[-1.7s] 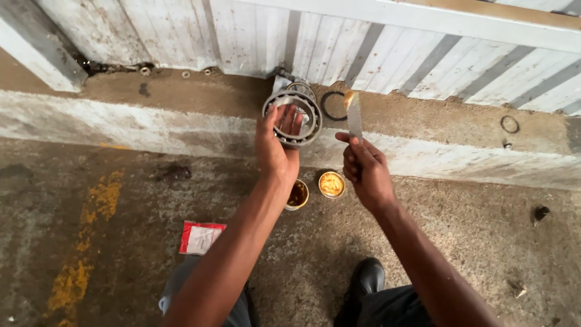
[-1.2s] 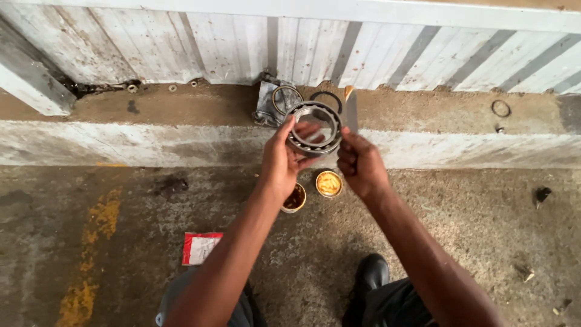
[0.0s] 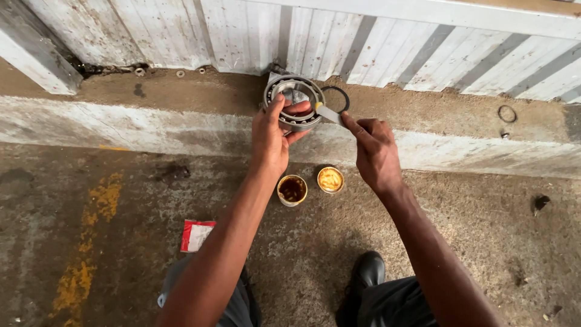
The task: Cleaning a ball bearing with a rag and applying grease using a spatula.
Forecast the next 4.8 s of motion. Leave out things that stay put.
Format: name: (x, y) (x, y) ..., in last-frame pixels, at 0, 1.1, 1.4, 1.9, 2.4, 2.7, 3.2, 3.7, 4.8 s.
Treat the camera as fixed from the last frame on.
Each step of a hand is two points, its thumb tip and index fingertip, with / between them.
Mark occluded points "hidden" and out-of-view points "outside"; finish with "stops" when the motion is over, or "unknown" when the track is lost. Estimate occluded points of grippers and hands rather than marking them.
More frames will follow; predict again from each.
steel ball bearing: (294, 103) (302, 104) (304, 102) (294, 102) (298, 99) (294, 101) (287, 99) (284, 98) (291, 91)
flat metal spatula: (333, 116) (334, 118) (329, 125) (346, 130) (320, 138) (350, 123) (330, 130) (319, 129) (343, 113)
left hand: (279, 97)/(288, 100) (298, 106)/(298, 95) (304, 109)/(305, 95) (286, 101)/(288, 90) (297, 104)/(297, 90) (279, 98)/(284, 92) (268, 97)/(276, 94) (267, 96)/(273, 93) (260, 86)/(280, 86)
right hand: (359, 132)/(342, 118) (351, 142)/(346, 126) (339, 151)/(335, 134) (364, 143)/(352, 131) (336, 156)/(327, 144) (368, 136)/(355, 124) (343, 147)/(337, 132) (335, 153)/(330, 139) (360, 140)/(356, 127)

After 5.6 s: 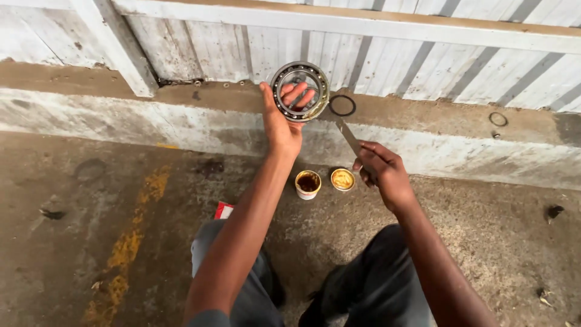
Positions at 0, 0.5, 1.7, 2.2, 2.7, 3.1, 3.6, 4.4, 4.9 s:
steel ball bearing: (300, 91) (298, 112) (276, 114) (293, 109) (301, 119) (290, 118) (288, 117) (289, 112) (292, 110)
flat metal spatula: (350, 141) (312, 186) (335, 131) (329, 117) (332, 118) (328, 119) (316, 122) (319, 118) (315, 123)
left hand: (259, 87)/(289, 88) (266, 101)/(285, 101) (256, 111)/(267, 111) (267, 103)/(282, 109) (279, 112)/(297, 114) (272, 111)/(282, 119) (266, 107)/(281, 115) (274, 106)/(284, 103) (285, 105)/(292, 105)
right hand: (365, 154)/(356, 144) (324, 191)/(321, 186) (343, 136)/(338, 132) (331, 125)/(331, 122) (334, 125)/(335, 121) (335, 127)/(333, 122) (330, 132)/(321, 124) (329, 132)/(324, 122) (320, 137)/(318, 127)

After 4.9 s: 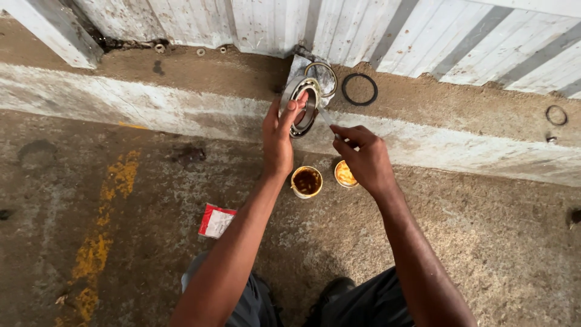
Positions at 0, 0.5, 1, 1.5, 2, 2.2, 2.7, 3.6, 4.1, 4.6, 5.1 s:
steel ball bearing: (300, 107) (290, 102) (282, 105) (284, 105) (289, 106) (287, 107) (290, 112) (296, 114) (317, 120) (338, 137) (324, 134)
flat metal spatula: (330, 123) (330, 128) (320, 123) (319, 125) (326, 122) (336, 119) (336, 127) (328, 162) (346, 136) (367, 137) (366, 135)
left hand: (291, 103)/(300, 97) (264, 98)/(278, 83) (251, 102)/(270, 106) (255, 100)/(272, 105) (257, 100)/(276, 106) (255, 99)/(275, 106) (260, 99)/(278, 109) (274, 100)/(287, 95) (286, 114)/(309, 116) (327, 138)/(338, 133) (318, 137)/(319, 134)
right hand: (336, 142)/(333, 127) (352, 142)/(341, 132) (334, 146)/(327, 133) (336, 146)/(327, 133) (346, 143)/(339, 133) (358, 140)/(350, 130) (359, 145)/(349, 136) (345, 169)/(334, 167) (353, 137)/(346, 125) (373, 138)/(367, 126) (373, 142)/(369, 132)

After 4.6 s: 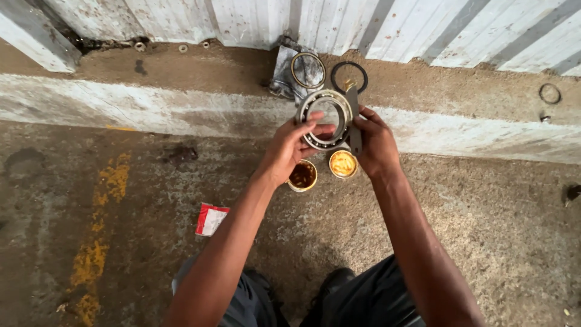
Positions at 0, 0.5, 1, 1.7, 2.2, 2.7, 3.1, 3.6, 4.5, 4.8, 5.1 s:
steel ball bearing: (324, 120) (309, 118) (299, 112) (302, 116) (292, 113) (293, 115) (298, 105) (306, 89) (325, 102) (324, 101) (326, 96)
flat metal spatula: (354, 118) (353, 116) (319, 170) (307, 188) (323, 181) (327, 188) (346, 165) (424, 80) (385, 92) (385, 77) (399, 67)
open white tub of grease: (302, 176) (302, 176) (302, 176) (302, 176) (302, 176) (298, 172) (319, 158) (407, 75) (405, 67) stops
left hand: (312, 122)/(324, 116) (303, 121)/(304, 118) (297, 113)/(297, 112) (300, 116)/(300, 112) (289, 114)/(290, 108) (289, 118)/(288, 113) (293, 111)/(290, 106) (295, 99)/(295, 94) (318, 108)/(317, 104) (317, 107)/(315, 103) (317, 101)/(315, 95)
right hand: (361, 118)/(354, 106) (361, 123)/(357, 113) (327, 178)/(319, 171) (313, 184)/(309, 183) (327, 178)/(322, 174) (320, 185)/(324, 191) (338, 174)/(338, 180) (408, 90)/(403, 101) (398, 92)/(392, 87) (402, 82)/(394, 82) (413, 80)/(405, 72)

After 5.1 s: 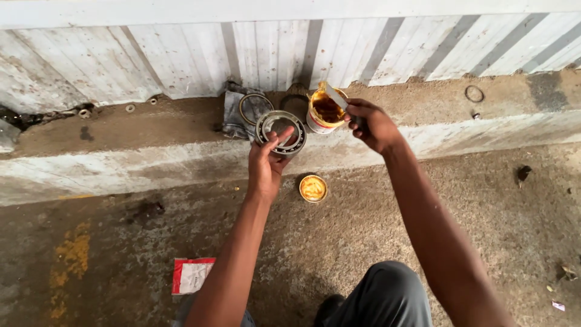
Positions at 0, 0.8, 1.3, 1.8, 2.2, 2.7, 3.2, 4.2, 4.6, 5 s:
steel ball bearing: (281, 134) (253, 123) (254, 126) (246, 129) (265, 138) (234, 133) (238, 136) (246, 144) (266, 156) (256, 147)
flat metal spatula: (338, 99) (301, 128) (286, 129) (309, 112) (297, 132) (311, 126) (304, 124) (298, 126) (288, 131) (283, 138)
left hand: (274, 139)/(271, 134) (217, 114)/(239, 125) (218, 114)/(242, 125) (209, 115)/(232, 126) (227, 130)/(253, 138) (190, 130)/(220, 133) (197, 125)/(226, 135) (212, 125)/(236, 140) (242, 131)/(259, 149) (225, 128)/(246, 141)
right hand: (351, 108)/(344, 102) (312, 136)/(302, 128) (303, 144)/(295, 131) (326, 129)/(316, 121) (310, 146)/(302, 130) (330, 133)/(320, 133) (319, 140)/(314, 132) (324, 136)/(308, 126) (316, 141)/(299, 131) (317, 148)/(294, 139)

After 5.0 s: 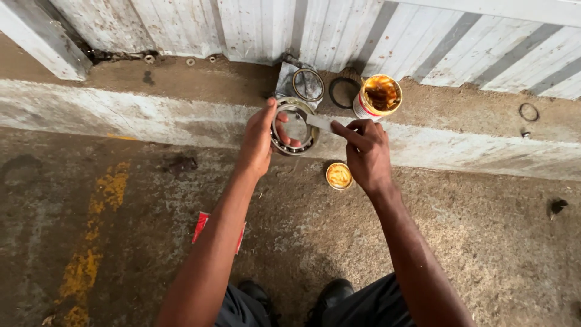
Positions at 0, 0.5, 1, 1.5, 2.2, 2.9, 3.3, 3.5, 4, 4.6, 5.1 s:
steel ball bearing: (293, 126) (278, 117) (285, 114) (306, 120) (339, 126) (340, 116) (323, 125) (314, 125) (317, 133) (323, 135) (320, 129)
flat metal spatula: (321, 123) (319, 131) (314, 123) (389, 115) (373, 100) (396, 111) (379, 144) (374, 144) (360, 153) (370, 145) (361, 153)
left hand: (269, 100)/(284, 119) (252, 98)/(270, 111) (250, 98)/(274, 110) (278, 107)/(296, 117) (317, 109)/(330, 120) (313, 107)/(327, 115) (298, 120)/(311, 119) (284, 119)/(303, 120) (284, 116)/(301, 133) (296, 119)/(305, 133) (306, 122)/(315, 117)
right hand: (353, 140)/(333, 126) (342, 151)/(331, 137) (341, 142)/(329, 126) (396, 128)/(399, 125) (387, 100)/(383, 92) (408, 135)/(405, 124) (397, 175)/(391, 149) (395, 170)/(384, 151) (382, 184)/(375, 167) (400, 174)/(390, 159) (384, 178)/(375, 167)

